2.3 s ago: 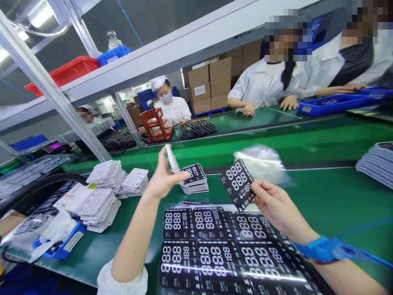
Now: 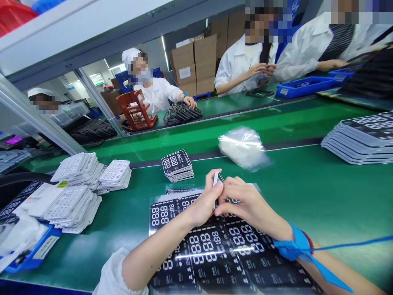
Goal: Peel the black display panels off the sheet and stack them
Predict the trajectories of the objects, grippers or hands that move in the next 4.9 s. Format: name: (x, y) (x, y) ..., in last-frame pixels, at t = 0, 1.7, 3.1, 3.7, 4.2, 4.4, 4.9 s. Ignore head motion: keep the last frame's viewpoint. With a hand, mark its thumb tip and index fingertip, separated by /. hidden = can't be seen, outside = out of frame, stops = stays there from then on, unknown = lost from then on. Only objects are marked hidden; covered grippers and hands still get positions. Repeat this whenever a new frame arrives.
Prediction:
black display panel: (220, 187) (174, 160) stops
black display panel: hidden hidden (220, 192) (227, 176) (220, 172) (214, 180) (216, 185)
white plastic display housing: (115, 171) (115, 171) (118, 171) (192, 174) (201, 181) (200, 179) (204, 180)
left hand: (220, 180)/(223, 171) (184, 179)/(178, 162) (117, 163)/(112, 161) (191, 168)/(180, 155) (196, 167)/(208, 158) (189, 162)/(212, 158) (189, 162)/(217, 161)
right hand: (212, 206)/(224, 210) (244, 139)/(250, 141) (231, 179)/(231, 185) (235, 175)/(233, 175) (231, 173)/(231, 175) (229, 179)/(235, 178) (229, 183)/(237, 183)

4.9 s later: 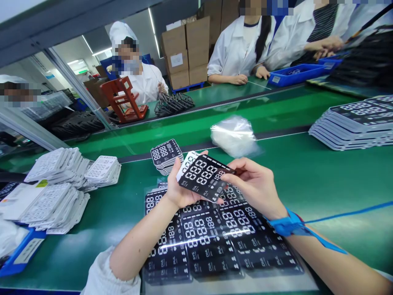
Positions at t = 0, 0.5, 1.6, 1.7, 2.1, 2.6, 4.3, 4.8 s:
black display panel: (206, 177) (204, 177) (213, 181) (212, 183) (182, 167) (208, 182) (165, 152) (165, 161)
white plastic display housing: (195, 172) (193, 174) (208, 183) (207, 184) (172, 170) (201, 185) hidden hidden
left hand: (179, 155)/(207, 152) (180, 157)/(209, 153) (217, 177)/(221, 169) (215, 174)/(218, 168) (180, 154)/(181, 147) (218, 173)/(215, 168) (163, 155)/(149, 148) (164, 167)/(162, 150)
right hand: (219, 175)/(227, 174) (218, 177)/(224, 176) (204, 200)/(213, 206) (206, 192)/(213, 201) (212, 186)/(216, 182) (204, 198)/(215, 205) (203, 143)/(210, 141) (168, 166)/(169, 147)

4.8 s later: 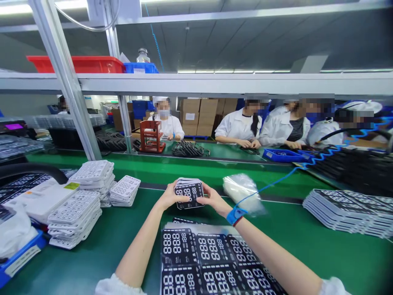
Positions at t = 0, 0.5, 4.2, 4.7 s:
stack of assembled display panels: (189, 193) (194, 192) (333, 211) (333, 211)
sheet of black display panels: (218, 264) (218, 264) (232, 282) (234, 284)
left hand: (191, 199)/(186, 183) (196, 205)/(188, 177) outside/(216, 291) outside/(199, 289)
right hand: (195, 199)/(193, 183) (195, 208)/(198, 179) unknown

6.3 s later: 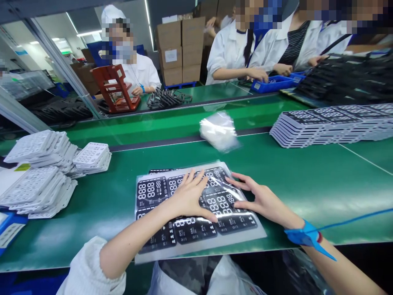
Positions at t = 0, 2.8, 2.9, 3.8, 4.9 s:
black display panel: (221, 203) (196, 150) (200, 148) (202, 152) (204, 151)
white plastic display housing: (91, 153) (105, 142) (112, 144) (190, 162) (189, 160)
left hand: (221, 226)/(208, 176) (108, 156)/(81, 142) unknown
right hand: (232, 200)/(229, 173) (209, 152)/(210, 153) (210, 151)/(209, 152) (208, 152)/(206, 156) (212, 150)/(221, 154)

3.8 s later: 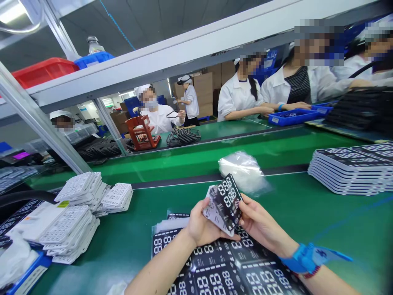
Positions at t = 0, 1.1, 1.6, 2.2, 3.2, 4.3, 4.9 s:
black display panel: (228, 202) (230, 201) (225, 209) (224, 209) (224, 215) (231, 213) (183, 191)
white plastic display housing: (216, 211) (215, 206) (215, 202) (215, 203) (222, 215) (229, 212) (185, 196)
clear backing film: hidden hidden hidden hidden (243, 213) (251, 215) (244, 196)
left hand: (211, 199)/(236, 206) (202, 188)/(215, 181) (204, 187)/(218, 182) (203, 188)/(219, 183) (222, 199)/(225, 191) (237, 209)/(231, 205) (180, 182)/(181, 175)
right hand: (236, 202)/(234, 205) (241, 200)/(253, 205) (238, 207)/(251, 209) (237, 207)/(248, 210) (230, 211)/(244, 211) (221, 243)/(240, 241) (250, 188)/(252, 198)

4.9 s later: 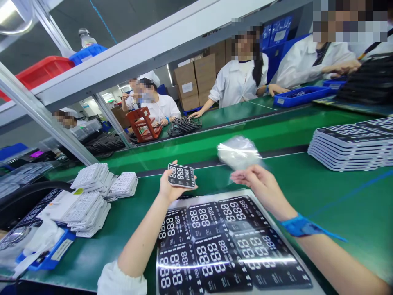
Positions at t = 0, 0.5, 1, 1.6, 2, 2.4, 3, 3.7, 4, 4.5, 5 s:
black display panel: (204, 218) (204, 218) (204, 218) (207, 218) (207, 219) (219, 194) (213, 183) (218, 178) (217, 183) (213, 186) (214, 187)
white plastic display housing: (123, 183) (123, 183) (123, 183) (123, 183) (123, 183) (123, 183) (165, 169) (206, 186) (206, 184) (205, 183) (209, 185)
clear backing film: (236, 176) (249, 153) hidden hidden hidden hidden hidden hidden hidden hidden hidden
left hand: (178, 167)/(179, 162) (186, 195)/(186, 181) (209, 234)/(194, 197) (212, 255)/(201, 197) (211, 242)/(203, 198) (171, 199)/(163, 178) (174, 169)/(154, 153) (200, 172)/(209, 163) (195, 170)/(208, 164) (195, 171)/(210, 166) (196, 173)/(212, 166)
right hand: (241, 169)/(244, 178) (257, 153)/(263, 157) (210, 190)/(209, 184) (220, 227)/(208, 191) (210, 203)/(212, 206) (236, 184)/(241, 189) (227, 182)/(231, 184) (226, 182)/(242, 183) (227, 185)/(241, 187) (225, 188)/(239, 189) (225, 189)/(237, 189)

